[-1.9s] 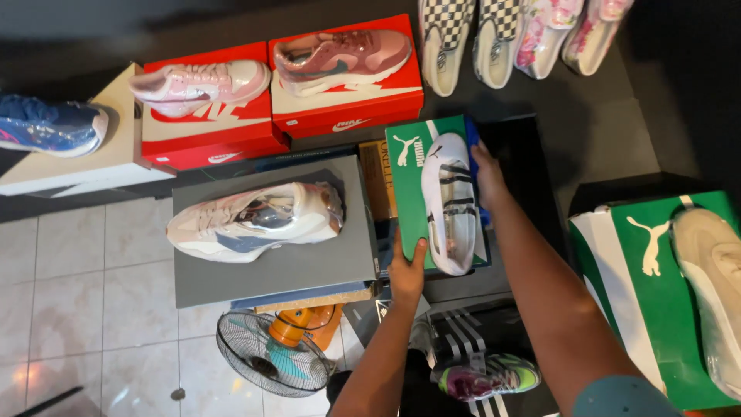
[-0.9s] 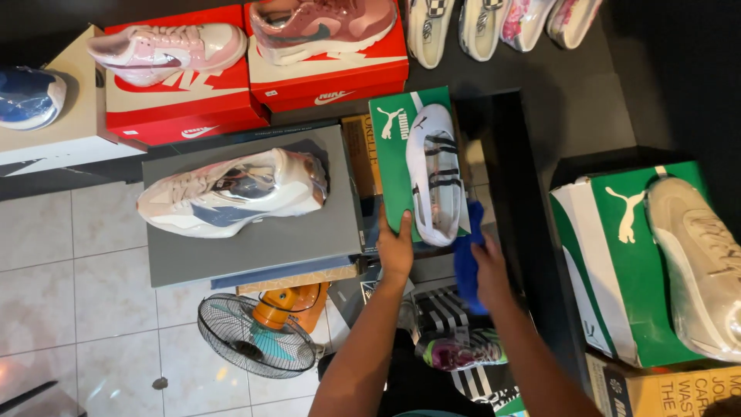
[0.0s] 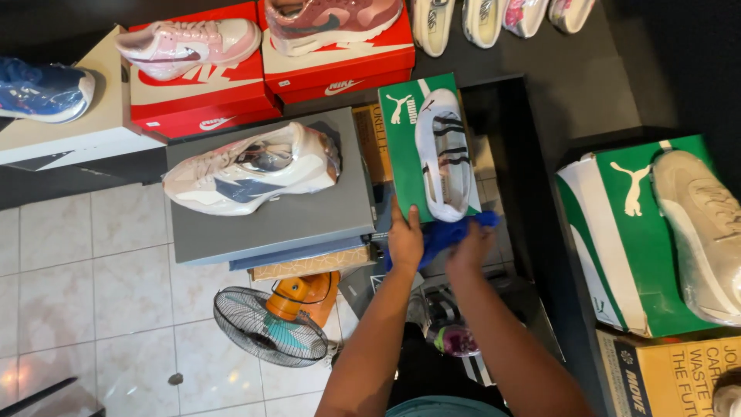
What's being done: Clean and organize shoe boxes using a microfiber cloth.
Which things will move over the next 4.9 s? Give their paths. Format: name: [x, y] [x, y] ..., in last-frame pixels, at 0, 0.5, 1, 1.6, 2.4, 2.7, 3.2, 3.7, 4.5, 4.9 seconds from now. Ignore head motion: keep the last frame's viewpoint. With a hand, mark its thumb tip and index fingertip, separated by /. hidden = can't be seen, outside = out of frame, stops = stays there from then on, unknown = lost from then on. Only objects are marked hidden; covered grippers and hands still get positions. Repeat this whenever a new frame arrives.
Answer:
blue microfiber cloth: [445, 236] [432, 251] [391, 248] [392, 192] [407, 208] [411, 191] [485, 220] [459, 231] [408, 294] [465, 266]
small green Puma shoe box: [426, 151] [426, 155] [422, 156] [446, 198] [479, 252] [486, 285] [491, 335] [493, 335] [452, 219] [424, 161]
white Puma shoe with black straps: [445, 155] [445, 158] [442, 160] [464, 185] [510, 239] [517, 277] [523, 337] [511, 337] [475, 218] [438, 156]
left hand: [412, 208]/[395, 197] [436, 258]/[422, 248] [390, 260]/[386, 260] [398, 195]/[387, 199] [421, 228]/[418, 210] [420, 210]/[423, 198] [475, 217]/[479, 228] [463, 220]/[454, 236] [410, 328]/[400, 333] [467, 304]/[466, 285]
right hand: [469, 214]/[477, 222] [442, 246]/[449, 251] [459, 188]/[472, 179] [495, 231]/[490, 216] [541, 299]/[520, 278] [552, 337]/[533, 309] [558, 388]/[543, 354] [555, 389]/[544, 356] [498, 275]/[479, 251] [450, 222]/[448, 200]

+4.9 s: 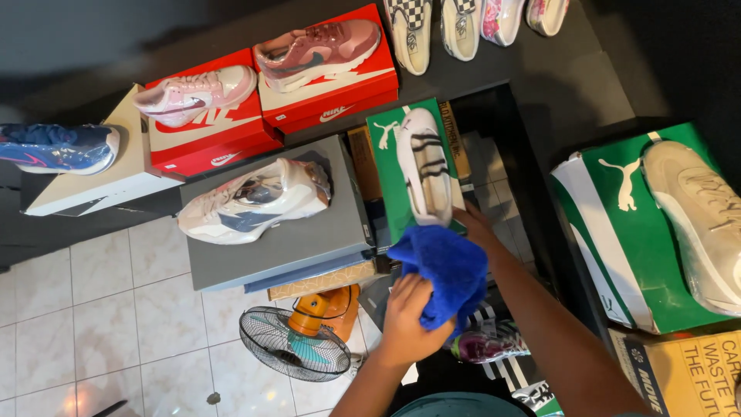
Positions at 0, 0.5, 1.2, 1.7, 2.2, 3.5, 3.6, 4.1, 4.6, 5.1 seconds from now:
blue microfiber cloth: [446, 270] [454, 276] [485, 240] [441, 116] [465, 205] [414, 359] [382, 376] outside outside outside
left hand: [450, 307]/[448, 288] [446, 277]/[442, 265] [400, 227]/[416, 239] [408, 222]/[409, 225] [408, 226]/[410, 230] [403, 350]/[400, 322] [371, 358]/[371, 337] outside outside outside
right hand: [446, 228]/[443, 206] [459, 199]/[459, 194] [503, 233]/[511, 228] [442, 94]/[440, 91] [463, 171]/[459, 172] [431, 342]/[435, 329] [401, 375]/[402, 363] outside outside outside

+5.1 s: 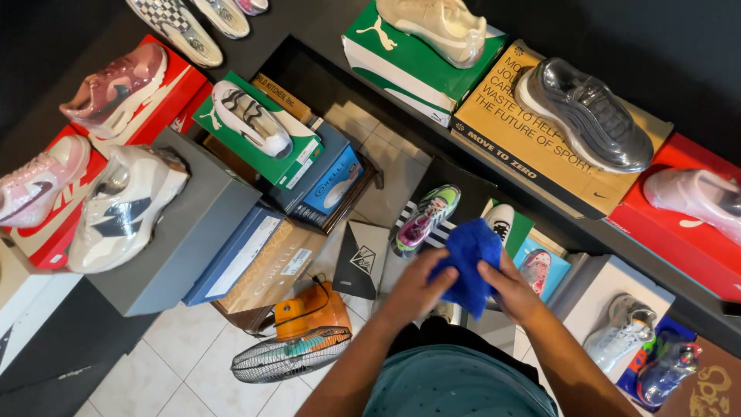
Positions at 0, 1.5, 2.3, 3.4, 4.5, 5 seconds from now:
blue microfiber cloth: [469, 262] [344, 170] [365, 176] [363, 155] [422, 354] outside
left hand: [459, 275]/[454, 255] [308, 212]/[299, 189] [304, 209]/[303, 190] [306, 210]/[304, 192] [295, 214]/[292, 201] [464, 395]/[463, 399]
right hand: [479, 264]/[475, 239] [332, 184]/[340, 173] [357, 185]/[357, 177] [354, 155]/[368, 150] [428, 352]/[426, 344] outside

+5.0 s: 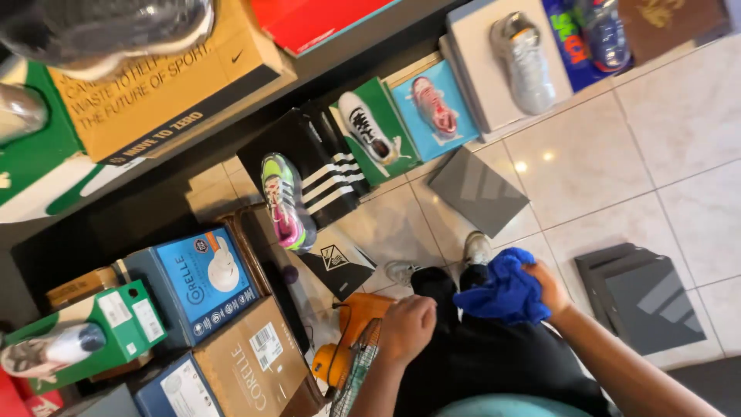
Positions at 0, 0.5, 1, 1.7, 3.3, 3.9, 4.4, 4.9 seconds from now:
blue microfiber cloth: [505, 290] [571, 314] [474, 288] [730, 330] outside outside outside [643, 322]
left hand: [427, 310]/[431, 313] [434, 297]/[438, 297] [353, 286]/[358, 286] [485, 251]/[486, 253] unknown
right hand: [527, 269]/[519, 275] [609, 291]/[586, 293] [504, 287]/[502, 280] outside outside outside outside [626, 311]/[644, 311]

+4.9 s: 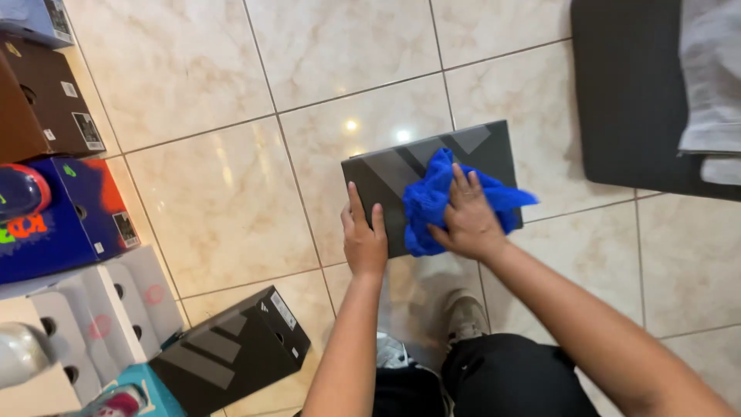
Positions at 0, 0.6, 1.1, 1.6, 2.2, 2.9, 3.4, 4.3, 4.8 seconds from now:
blue microfiber cloth: [454, 203] [463, 180] [449, 175] [396, 184] [414, 212] [482, 183] [490, 186] [496, 157] [382, 224]
dark gray Adidas shoe box: [431, 189] [427, 194] [424, 190] [427, 188] [430, 187] [422, 185] [418, 182] [413, 193] [429, 177]
left hand: [375, 211]/[347, 188] [353, 207]/[329, 186] [344, 206]/[332, 187] [329, 212]/[327, 193] [349, 206]/[331, 188] [351, 203]/[334, 186] [372, 199]/[331, 182] [374, 204]/[338, 185] [384, 219]/[350, 196]
right hand: [430, 225]/[435, 197] [424, 188]/[444, 162] [410, 181]/[431, 161] [367, 204]/[382, 180] [392, 236]/[392, 202] [456, 206]/[464, 168] [495, 172]/[509, 162] [496, 136]/[501, 114] [435, 182]/[444, 142]

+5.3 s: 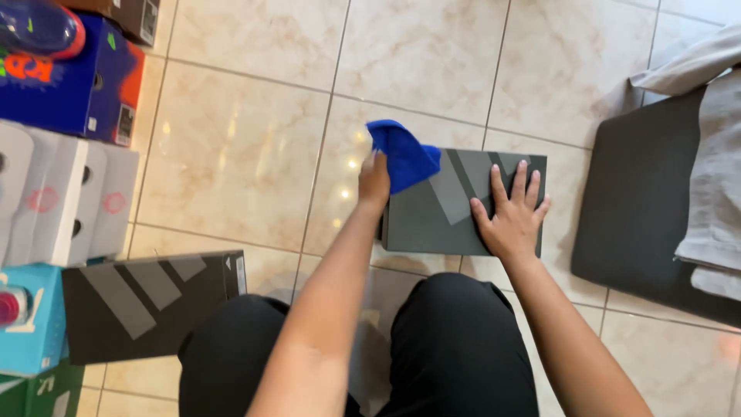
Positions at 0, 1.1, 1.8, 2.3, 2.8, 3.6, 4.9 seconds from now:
blue microfiber cloth: [403, 156] [515, 164] [491, 242] [503, 232] [518, 232] [475, 297] [524, 189]
dark gray Adidas shoe box: [463, 203] [459, 204] [486, 201] [464, 214] [451, 210] [462, 196] [499, 183]
left hand: [379, 163]/[382, 160] [538, 144]/[532, 150] [472, 209]/[480, 172] [440, 202]/[441, 175] [428, 202]/[401, 199] [435, 181]/[399, 180] [524, 215]/[519, 194]
right hand: [472, 203]/[493, 170] [470, 206]/[488, 182] [536, 270]/[539, 262] [516, 230]/[523, 220] [510, 231]/[539, 211] [484, 299]/[482, 276] [601, 241]/[665, 201]

